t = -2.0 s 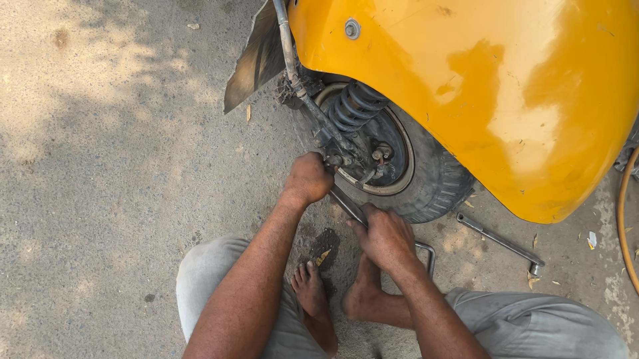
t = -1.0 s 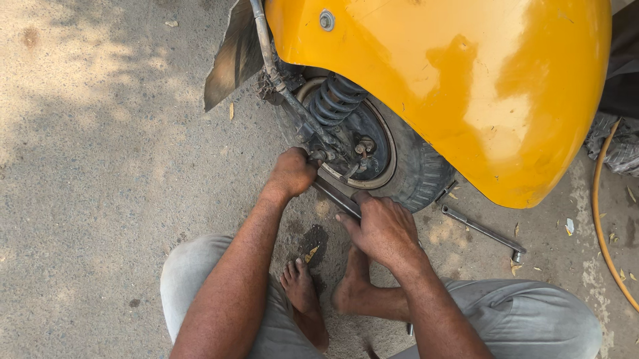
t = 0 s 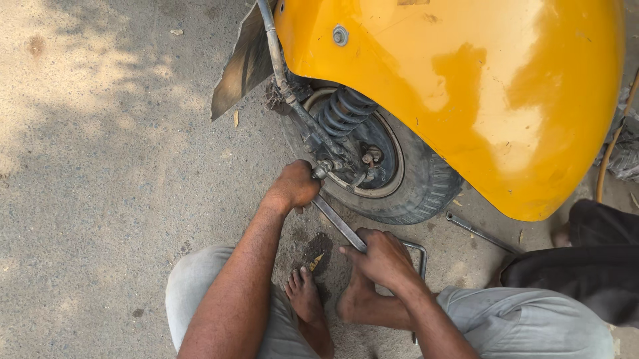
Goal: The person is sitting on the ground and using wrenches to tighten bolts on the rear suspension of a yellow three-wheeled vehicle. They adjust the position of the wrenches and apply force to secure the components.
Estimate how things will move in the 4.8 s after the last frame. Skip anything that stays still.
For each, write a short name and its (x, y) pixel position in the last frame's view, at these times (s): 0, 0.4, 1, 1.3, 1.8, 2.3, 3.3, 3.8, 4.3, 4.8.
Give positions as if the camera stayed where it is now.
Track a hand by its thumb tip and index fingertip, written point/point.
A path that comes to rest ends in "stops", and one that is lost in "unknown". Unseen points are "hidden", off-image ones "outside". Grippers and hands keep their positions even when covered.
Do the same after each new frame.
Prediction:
flat-handled socket wrench: (337, 221) (333, 217) (323, 202) (330, 177) (342, 204) (328, 172) (323, 219) (347, 212) (344, 219) (359, 215)
left hand: (321, 180)/(313, 181) (323, 177)/(313, 167) (328, 179)/(313, 170) (314, 181)/(313, 169) (330, 175)/(320, 184) (314, 184)/(313, 170) (307, 194)/(304, 193) (325, 182)/(315, 185) (331, 186)/(317, 186) (336, 178)/(322, 187)
right hand: (342, 250)/(355, 250) (331, 238)/(351, 231) (316, 222)/(326, 228) (282, 197)/(294, 191) (344, 231)/(354, 216) (272, 191)/(286, 183) (318, 242)/(328, 241) (353, 241)/(367, 228) (340, 241)/(356, 234) (360, 235)/(376, 219)

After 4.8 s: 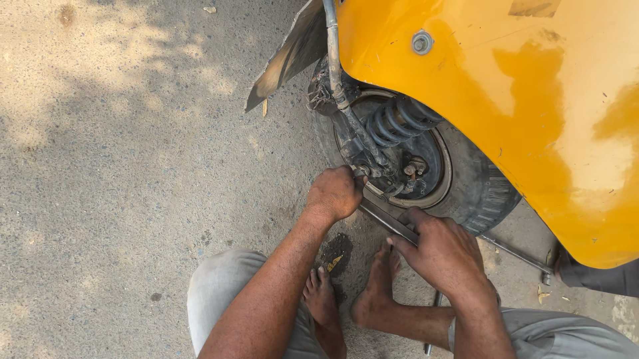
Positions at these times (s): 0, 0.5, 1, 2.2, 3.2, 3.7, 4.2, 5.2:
flat-handled socket wrench: (385, 219) (349, 209) (356, 212) (339, 184) (356, 211) (347, 212) (383, 210) (348, 188)
mud flap: (288, 60) (288, 60) (288, 60) (288, 60) (288, 60) (288, 60) (288, 60) (273, 91)
left hand: (363, 178)/(346, 185) (356, 185)/(348, 176) (347, 184)/(338, 181) (334, 190)/(330, 184) (360, 180)/(345, 175) (333, 190)/(332, 183) (364, 173)/(354, 170) (354, 46)/(324, 19)
right hand: (389, 242)/(405, 226) (334, 218)/(344, 224) (345, 236)/(362, 239) (305, 212)/(317, 211) (346, 227)/(360, 234) (337, 230)/(351, 236) (383, 240)/(400, 217) (328, 197)/(333, 200)

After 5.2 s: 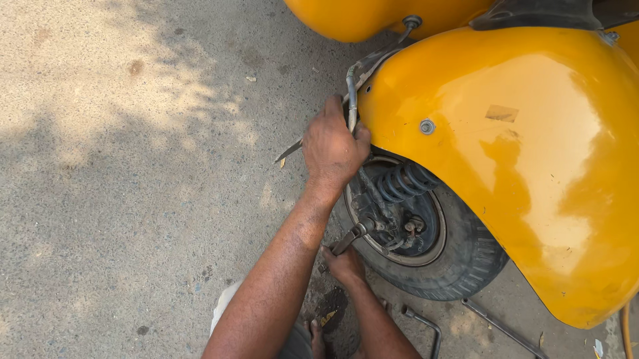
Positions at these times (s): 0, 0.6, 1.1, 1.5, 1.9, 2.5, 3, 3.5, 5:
flat-handled socket wrench: (343, 243) (345, 241) (343, 245) (345, 245) (357, 250) (359, 252) (343, 270) (380, 196) (333, 262)
mud flap: (292, 150) (347, 100) (339, 113) (344, 116) (351, 110) (359, 109) (362, 109) (353, 121) (353, 115)
left hand: (364, 126)/(342, 102) (329, 144)/(322, 127) (324, 155)/(324, 163) (330, 149)/(330, 159) (338, 143)/(323, 127) (348, 151)/(328, 148) (352, 154)/(341, 130) (346, 141)/(335, 133) (347, 141)/(345, 135)
right hand: (323, 249)/(328, 253) (323, 248)/(327, 253) (320, 246)/(323, 251) (318, 247)/(323, 249) (329, 264)/(331, 267) (335, 264)/(333, 260) (327, 277)/(331, 280) (374, 237)/(395, 196) (329, 271)/(338, 246)

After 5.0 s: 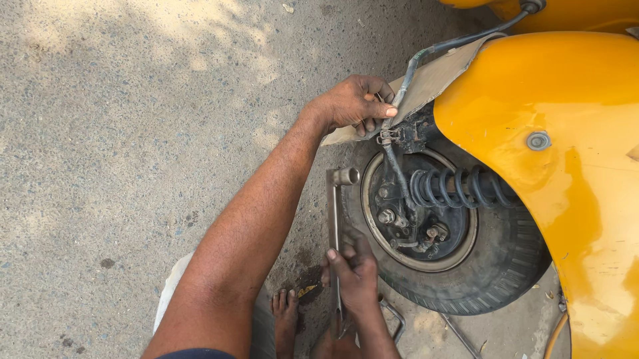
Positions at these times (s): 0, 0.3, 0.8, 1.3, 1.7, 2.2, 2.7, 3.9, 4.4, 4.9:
flat-handled socket wrench: (335, 239) (333, 241) (345, 211) (338, 232) (352, 256) (362, 292) (376, 264) (370, 261) (320, 224) (343, 229)
mud flap: (424, 85) (428, 89) (424, 88) (424, 96) (424, 83) (430, 83) (409, 102) stops
left hand: (397, 113)/(391, 103) (399, 117)/(392, 106) (396, 118)/(388, 106) (399, 120)/(387, 111) (392, 119)/(372, 128) (400, 113)/(377, 114) (385, 227)/(363, 223) (368, 198)/(352, 199) (363, 218)/(354, 197) (363, 214)/(351, 200)
right hand: (331, 249)/(343, 223) (345, 215)/(328, 213) (339, 205)/(327, 202) (340, 208)/(324, 207) (340, 248)/(335, 244) (350, 285)/(347, 278) (371, 290)/(377, 275) (370, 297)/(375, 292) (302, 243)/(314, 233) (440, 333)/(446, 316)

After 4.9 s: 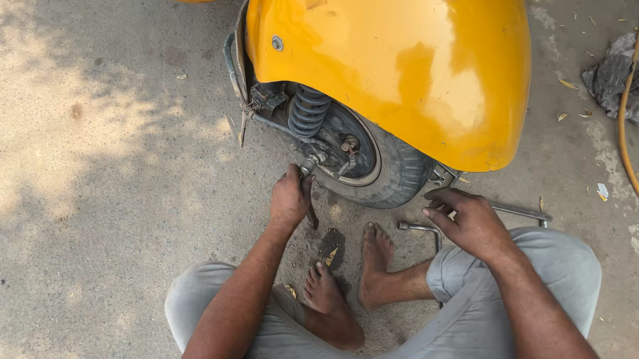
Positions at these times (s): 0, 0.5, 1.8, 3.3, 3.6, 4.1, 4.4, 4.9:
flat-handled socket wrench: (308, 199) (342, 207) (334, 197) (350, 221) (346, 224) (312, 178) (334, 224) (355, 215)
left hand: (311, 178)/(296, 176) (294, 162)/(306, 167) (295, 163)/(301, 169) (295, 157)/(297, 166) (294, 154)/(292, 165) (316, 169)/(306, 156) (300, 167)/(295, 167) (298, 166)/(295, 173)
right hand: (423, 218)/(429, 201) (443, 211)/(445, 198) (436, 214)/(440, 201) (430, 222)/(436, 208) (423, 220)/(434, 211) (434, 219)/(438, 205) (438, 225)/(441, 208) (430, 226)/(435, 212)

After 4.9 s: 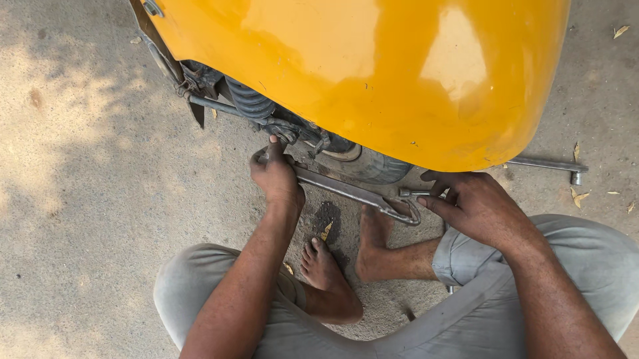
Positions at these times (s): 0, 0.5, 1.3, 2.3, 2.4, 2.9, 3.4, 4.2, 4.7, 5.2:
flat-handled socket wrench: (344, 189) (293, 166) (335, 186) (289, 190) (311, 200) (346, 179) (294, 163) (346, 179) (303, 181) (340, 187)
left hand: (274, 141)/(274, 149) (290, 152)/(277, 140) (272, 134)/(281, 143) (274, 143)/(258, 138) (280, 148)/(270, 146) (287, 145)/(289, 147) (291, 149)/(275, 136) (281, 138)/(281, 147) (293, 151)/(275, 143) (277, 131)/(289, 137)
right hand: (422, 203)/(433, 184) (420, 208)/(428, 183) (424, 206)/(437, 187) (431, 208)/(440, 182) (432, 212)/(439, 185) (424, 208)/(432, 185) (420, 204)/(430, 183) (423, 205)/(432, 183) (418, 209)/(426, 184) (424, 215)/(427, 189)

